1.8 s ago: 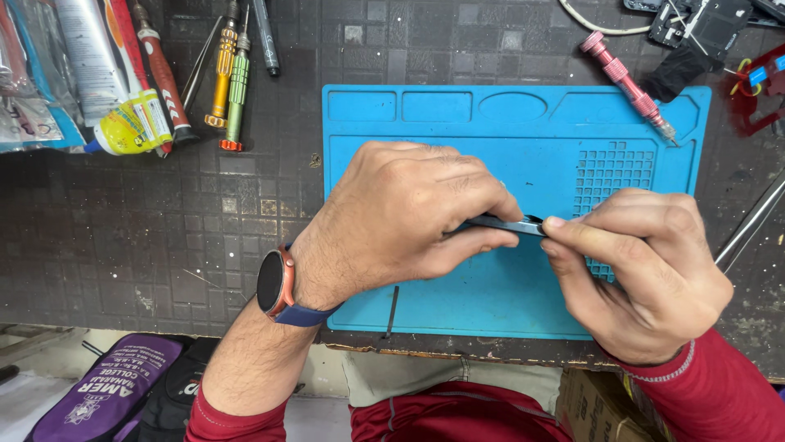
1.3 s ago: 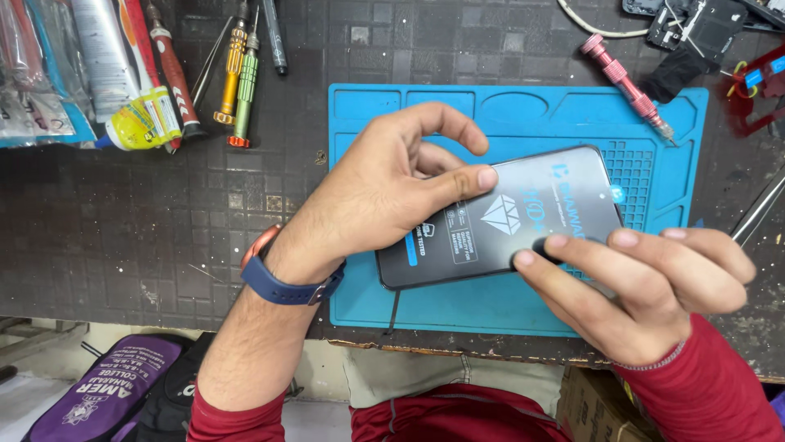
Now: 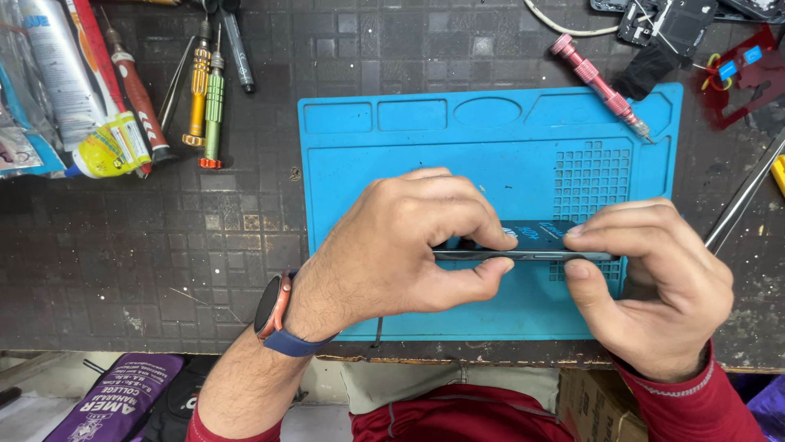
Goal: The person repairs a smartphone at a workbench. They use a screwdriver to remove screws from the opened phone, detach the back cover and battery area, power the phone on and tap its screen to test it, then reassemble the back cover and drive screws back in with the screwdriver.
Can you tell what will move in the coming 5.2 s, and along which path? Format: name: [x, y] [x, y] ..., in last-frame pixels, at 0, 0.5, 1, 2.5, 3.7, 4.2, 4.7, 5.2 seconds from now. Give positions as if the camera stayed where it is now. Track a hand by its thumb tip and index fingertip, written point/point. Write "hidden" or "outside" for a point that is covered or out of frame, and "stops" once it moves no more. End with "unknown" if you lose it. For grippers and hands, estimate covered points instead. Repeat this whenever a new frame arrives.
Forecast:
black smartphone with printed screen film: [510, 246] [524, 245] [524, 244] [528, 196] [490, 258] [463, 260] [467, 253] [471, 249]
left hand: [501, 271]/[492, 252] [517, 272]/[511, 251] [514, 268]/[509, 248] [476, 208]/[478, 180] [470, 283]/[550, 238] [442, 270]/[532, 273] [458, 280]/[534, 259] [452, 229]/[527, 230]
right hand: [567, 250]/[583, 234] [595, 261]/[616, 235] [606, 253]/[623, 237] [651, 255]/[704, 209] [517, 357]/[516, 260] [486, 341]/[474, 278] [488, 339]/[481, 276] [505, 323]/[502, 288]

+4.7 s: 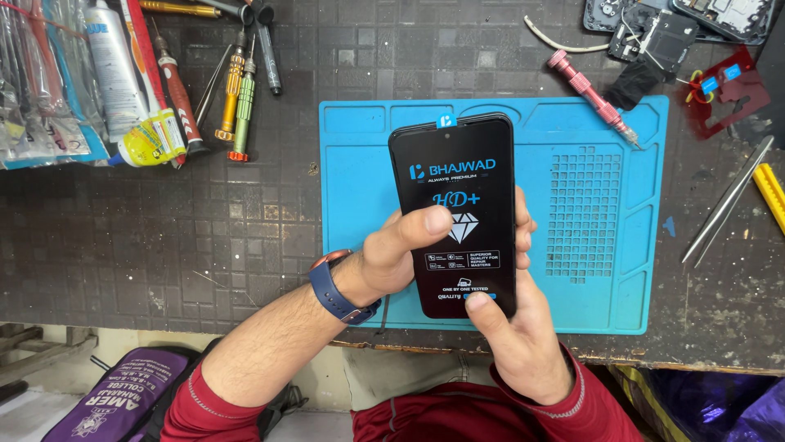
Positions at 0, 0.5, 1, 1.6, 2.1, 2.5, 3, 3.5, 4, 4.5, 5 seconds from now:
black smartphone with printed screen film: [457, 216] [459, 207] [444, 178] [442, 179] [439, 183] [439, 183] [437, 183] [439, 183] [448, 185] [434, 180] [435, 179]
left hand: [444, 217]/[509, 213] [442, 184]/[508, 197] [368, 115]/[488, 144] [371, 118]/[480, 135] [365, 123]/[480, 149] [365, 126]/[481, 152] [364, 125]/[476, 154] [364, 126]/[479, 146] [377, 130]/[482, 139] [358, 126]/[472, 144] [358, 125]/[474, 144]
right hand: [475, 299]/[472, 248] [489, 281]/[488, 253] [469, 260]/[457, 229] [482, 282]/[459, 219] [493, 326]/[459, 261] [476, 334]/[444, 268] [488, 336]/[456, 261] [489, 331]/[460, 258] [466, 295]/[437, 228] [473, 297]/[455, 206] [450, 319]/[424, 242]

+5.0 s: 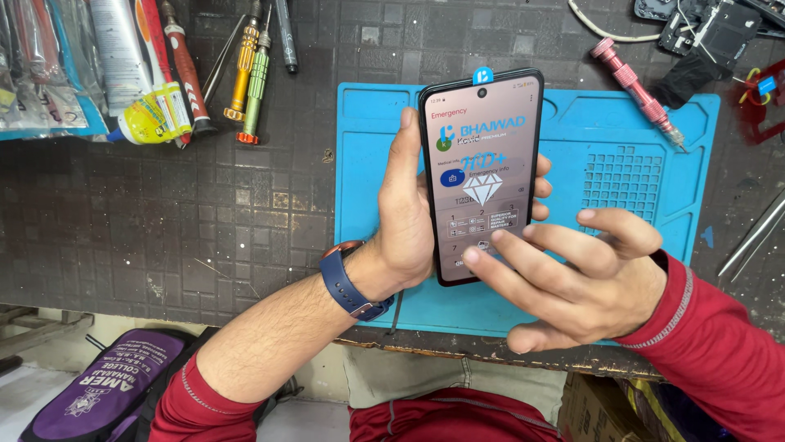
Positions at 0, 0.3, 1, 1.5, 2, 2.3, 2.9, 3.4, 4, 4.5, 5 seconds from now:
black smartphone with printed screen film: [482, 179] [477, 180] [476, 177] [491, 179] [481, 170] [478, 170] [476, 171] [469, 170] [472, 170] [475, 181] [474, 172]
left hand: [398, 112]/[530, 141] [392, 112]/[525, 136] [391, 111]/[522, 137] [407, 117]/[527, 135] [397, 103]/[524, 121] [394, 103]/[524, 131] [389, 107]/[521, 134] [383, 108]/[515, 134] [386, 104]/[515, 130] [386, 111]/[521, 151] [389, 109]/[521, 149]
right hand: [497, 346]/[467, 253] [499, 346]/[475, 255] [496, 340]/[470, 255] [491, 324]/[462, 232] [511, 303]/[492, 218] [507, 312]/[485, 232] [496, 342]/[464, 265] [519, 352]/[491, 248] [515, 324]/[495, 229] [544, 359]/[508, 246] [550, 350]/[513, 243]

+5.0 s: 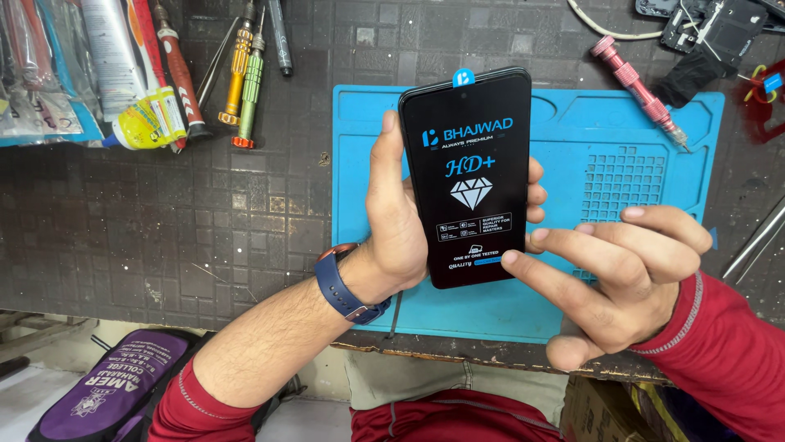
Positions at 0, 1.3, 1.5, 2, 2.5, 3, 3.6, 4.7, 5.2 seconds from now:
black smartphone with printed screen film: [470, 180] [571, 265] [566, 260] [557, 248] [556, 253] [541, 247] [534, 240] [546, 260] [560, 256]
left hand: [381, 116]/[518, 156] [468, 244]/[466, 140] [539, 282]/[555, 228] [549, 259]/[559, 237] [550, 265]/[559, 245] [514, 252]/[513, 228] [512, 246]/[516, 232] [514, 263]/[522, 248] [559, 263]/[565, 247]
right hand: [547, 369]/[509, 255] [604, 282]/[631, 266] [600, 275]/[613, 254] [569, 259]/[602, 250] [573, 260]/[592, 254] [573, 263]/[597, 254] [549, 245]/[567, 234] [572, 268]/[600, 268] [579, 259]/[601, 256]

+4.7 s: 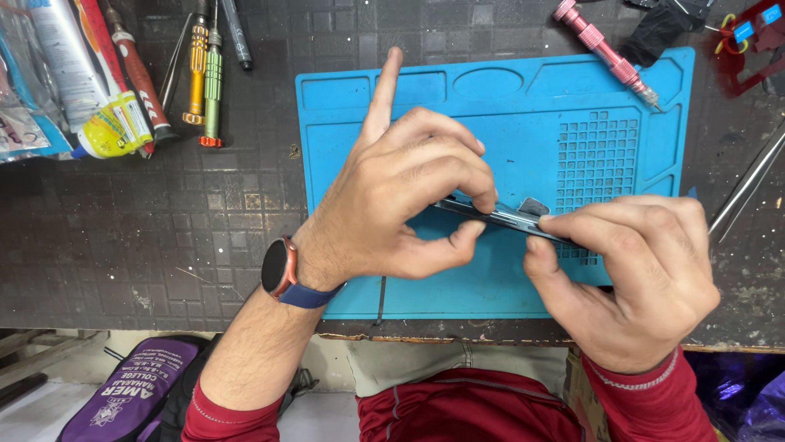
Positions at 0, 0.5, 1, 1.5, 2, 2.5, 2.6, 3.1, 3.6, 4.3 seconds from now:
black smartphone with printed screen film: [509, 220] [520, 222] [545, 232] [542, 234] [536, 230] [534, 235] [532, 235] [563, 235] [534, 253] [508, 160]
left hand: [477, 225]/[481, 208] [524, 222]/[526, 204] [531, 228]/[536, 215] [536, 230]/[541, 214] [522, 238]/[531, 225] [527, 254]/[537, 225] [525, 250]/[538, 224] [499, 361]/[434, 87] [514, 387]/[551, 192] [513, 225]/[516, 139]
right hand: [539, 226]/[562, 222] [544, 216]/[562, 210] [604, 241]/[642, 237] [590, 239]/[630, 227] [564, 240]/[583, 215] [557, 247]/[584, 226] [557, 245]/[585, 224] [609, 278]/[618, 296] [555, 318]/[557, 339] [575, 225]/[579, 185]

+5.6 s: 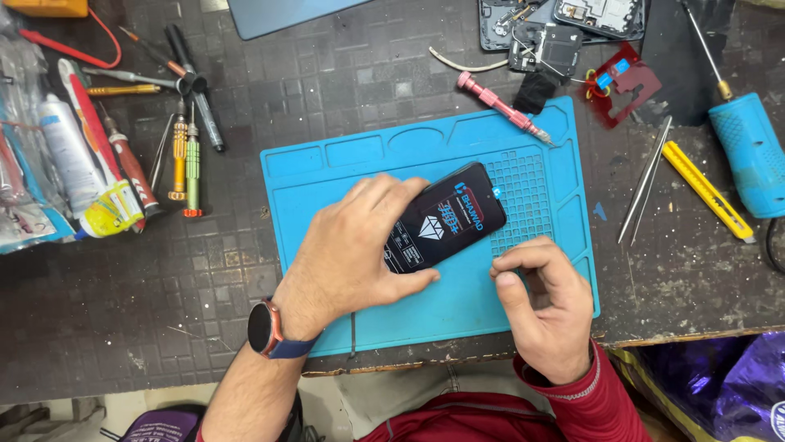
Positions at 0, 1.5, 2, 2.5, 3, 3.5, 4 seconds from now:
black smartphone with printed screen film: [427, 230] [407, 236] stops
blue corded rotary tool with metal shaft: [748, 141] [748, 141] [748, 141] [754, 152] [527, 293] [508, 267] [516, 274]
yellow utility knife: [708, 190] [708, 190] [708, 190] [708, 190] [708, 190] [760, 172] [762, 260]
left hand: [431, 280]/[422, 185] outside outside [551, 304]/[497, 200] [488, 308]/[497, 268] [482, 264]/[493, 256] [470, 254]/[502, 266]

